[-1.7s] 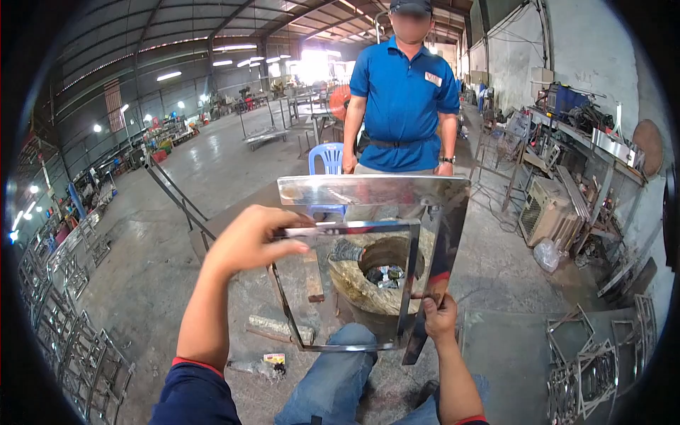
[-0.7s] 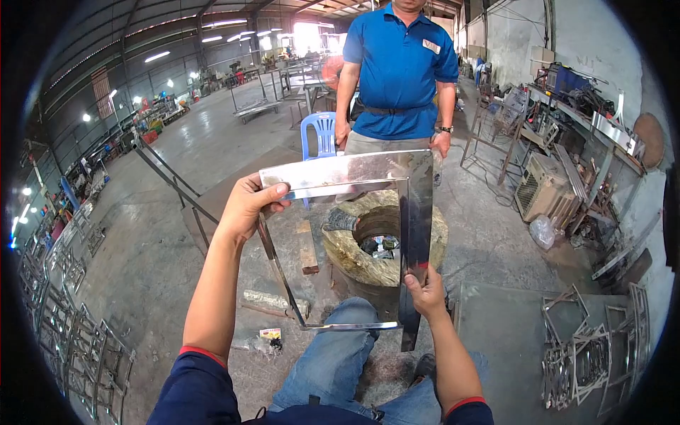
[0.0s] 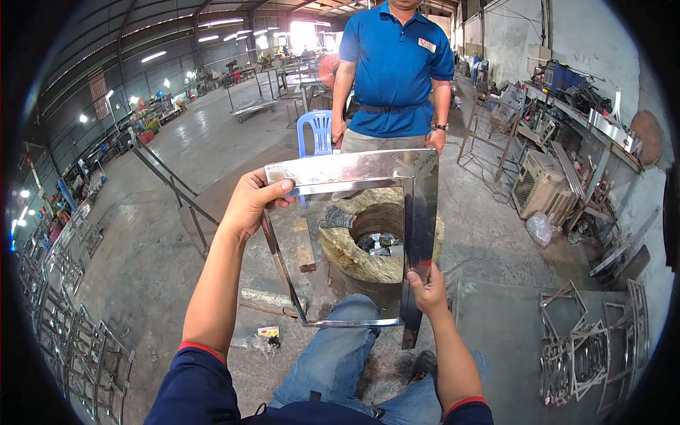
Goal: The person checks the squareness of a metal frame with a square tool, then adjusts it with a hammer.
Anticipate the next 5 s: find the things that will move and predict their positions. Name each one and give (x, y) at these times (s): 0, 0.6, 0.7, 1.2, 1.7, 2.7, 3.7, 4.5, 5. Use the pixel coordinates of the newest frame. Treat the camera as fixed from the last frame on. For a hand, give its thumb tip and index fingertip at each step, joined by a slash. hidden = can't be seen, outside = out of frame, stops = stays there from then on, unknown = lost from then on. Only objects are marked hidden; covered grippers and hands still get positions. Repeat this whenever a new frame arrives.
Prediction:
rectangular steel tube frame: (340, 255) (339, 255) (341, 252) (347, 250) (353, 228) (344, 261) stops
L-shaped steel square: (425, 209) (428, 221) (424, 220) (412, 318) (434, 265) (467, 211) (428, 215) (423, 216) (421, 217)
left hand: (291, 182)/(293, 176) (263, 248)/(254, 230) (289, 263)/(280, 249) (304, 203)/(280, 214) (286, 221)/(282, 244) (266, 196)/(271, 204) (285, 188)/(284, 192) (287, 182)/(288, 187) (288, 183)/(290, 186)

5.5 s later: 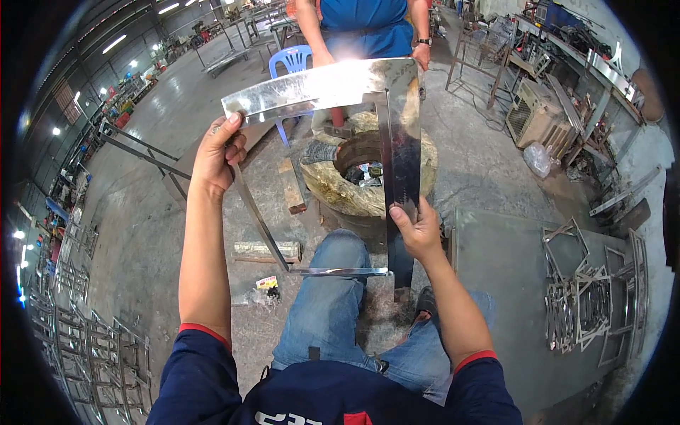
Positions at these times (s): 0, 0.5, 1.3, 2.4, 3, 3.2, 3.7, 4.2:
rectangular steel tube frame: (316, 191) (311, 192) (317, 190) (318, 190) (317, 191) (318, 190) (291, 193) (319, 136)
L-shaped steel square: (405, 136) (403, 136) (414, 133) (410, 135) (409, 138) (410, 138) (397, 147) (534, 162)
left hand: (235, 115)/(244, 116) (228, 117)/(236, 119) (231, 119)/(243, 116) (234, 119)/(246, 117) (234, 118)/(246, 118) (235, 116)/(246, 117) (259, 151)/(261, 133) (313, 66)/(299, 78)
right hand: (393, 210)/(396, 194) (394, 209)/(393, 199) (404, 205)/(404, 198) (398, 199)/(409, 183) (398, 202)/(407, 187) (399, 202)/(407, 187) (388, 217)/(397, 199) (513, 178)/(513, 179)

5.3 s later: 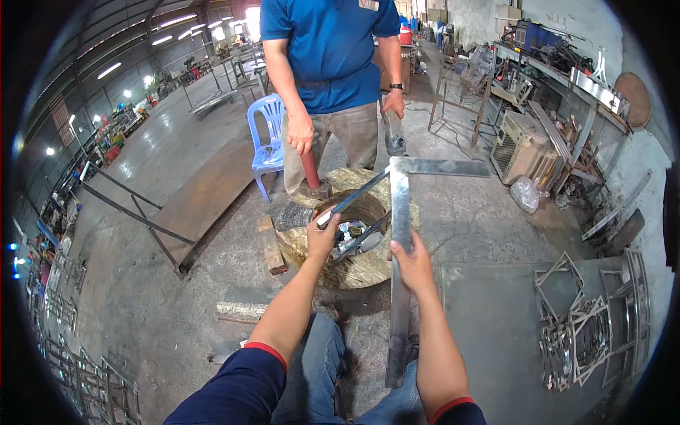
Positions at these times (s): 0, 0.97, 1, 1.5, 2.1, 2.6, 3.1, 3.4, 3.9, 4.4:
rectangular steel tube frame: (358, 216) (359, 215) (359, 215) (359, 214) (363, 213) (363, 212) (367, 212) (368, 213) (358, 222) (249, 306)
L-shaped steel square: (401, 212) (470, 251) (471, 251) (478, 259) (489, 263) (485, 259) (481, 263) (481, 263) (488, 262) (427, 230)
left hand: (338, 216)/(337, 209) (338, 215)/(337, 208) (338, 216)/(336, 209) (338, 215)/(336, 210) (338, 213)/(337, 213) (342, 216)/(340, 214) (342, 217)/(343, 217) (345, 217)/(343, 214) (334, 206)/(328, 216) (290, 213)/(276, 204)
right hand: (395, 243)/(402, 232) (469, 248)/(462, 256) (470, 248)/(463, 256) (480, 255)/(473, 265) (491, 259)/(483, 269) (488, 259)/(479, 268) (484, 261)/(477, 270) (484, 260)/(477, 269) (490, 260)/(483, 266) (412, 301)/(428, 270)

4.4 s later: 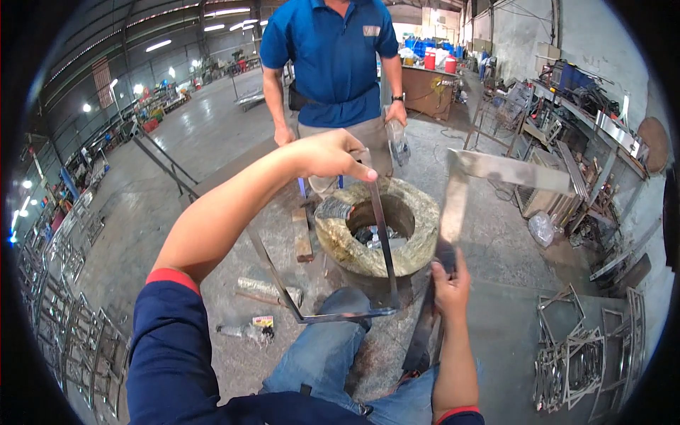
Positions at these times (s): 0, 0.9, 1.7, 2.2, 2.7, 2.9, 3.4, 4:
rectangular steel tube frame: (319, 239) (328, 249) (328, 253) (332, 252) (356, 197) (392, 203) (407, 210) (408, 212)
L-shaped steel square: (453, 212) (402, 210) (403, 214) (406, 215) (494, 225) (519, 227) (509, 224) (506, 225)
left hand: (369, 174)/(357, 169) (385, 195)/(386, 178) (384, 200)/(385, 180) (389, 198)/(388, 186) (367, 142)/(362, 139) (377, 191)/(374, 189) (397, 211)/(394, 203) (398, 213)/(394, 205)
right hand: (435, 264)/(450, 245) (391, 258)/(405, 237) (392, 261)/(406, 238) (396, 263)/(411, 240) (474, 246)/(482, 239) (499, 245)/(503, 241) (494, 241)/(497, 239) (491, 243)/(493, 239)

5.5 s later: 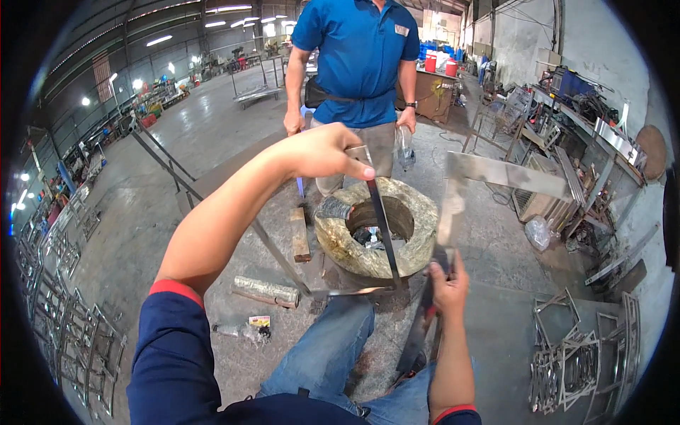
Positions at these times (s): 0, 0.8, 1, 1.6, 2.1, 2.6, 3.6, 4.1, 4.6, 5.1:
rectangular steel tube frame: (324, 223) (322, 247) (321, 250) (315, 252) (318, 253) (316, 255) (329, 215) (408, 211) (413, 210) (414, 214)
L-shaped steel square: (450, 215) (405, 204) (398, 205) (385, 207) (388, 209) (388, 211) (461, 217) (522, 241) (508, 231) (516, 239)
left hand: (369, 174)/(350, 172) (382, 202)/(371, 195) (380, 201)/(372, 192) (374, 201)/(363, 191) (375, 203)/(371, 188) (375, 204)/(373, 191) (363, 154)/(352, 154) (393, 210)/(389, 205) (397, 217)/(395, 209) (401, 215)/(397, 210)
right hand: (434, 265)/(449, 245) (393, 259)/(407, 234) (387, 254)/(398, 233) (378, 255)/(389, 233) (380, 258)/(392, 233) (380, 258)/(392, 234) (444, 248)/(456, 234) (509, 252)/(509, 251) (495, 249)/(499, 246) (506, 254)/(502, 257)

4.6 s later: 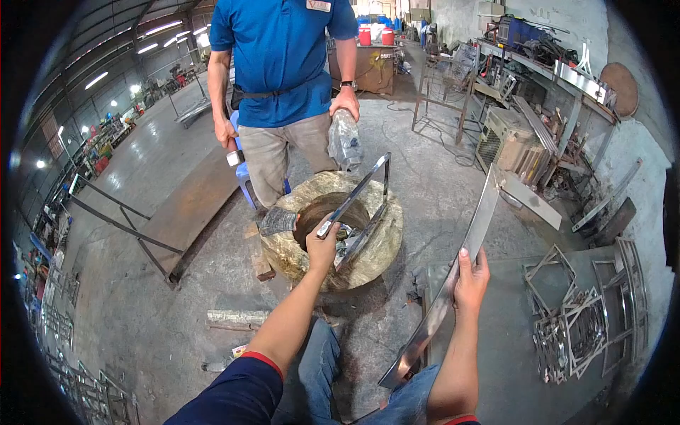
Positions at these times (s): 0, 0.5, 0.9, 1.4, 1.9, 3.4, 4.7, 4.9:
rectangular steel tube frame: (356, 212) (358, 217) (359, 217) (365, 217) (232, 302) (244, 345) (246, 375) (250, 378)
L-shaped steel square: (480, 221) (493, 230) (493, 230) (495, 230) (463, 227) (319, 275) (384, 279) (368, 291)
left hand: (338, 225)/(334, 216) (341, 224)/(337, 216) (343, 225)/(339, 217) (351, 223)/(347, 215) (253, 229)/(241, 212) (291, 293)/(292, 255) (136, 313)/(150, 304) (136, 313)/(148, 297)
right hand: (466, 249)/(471, 240) (482, 252)/(478, 253) (481, 254)/(480, 251) (485, 257)/(485, 249) (445, 284)/(462, 256) (322, 337)/(334, 300) (368, 325)/(371, 319) (355, 334)/(359, 326)

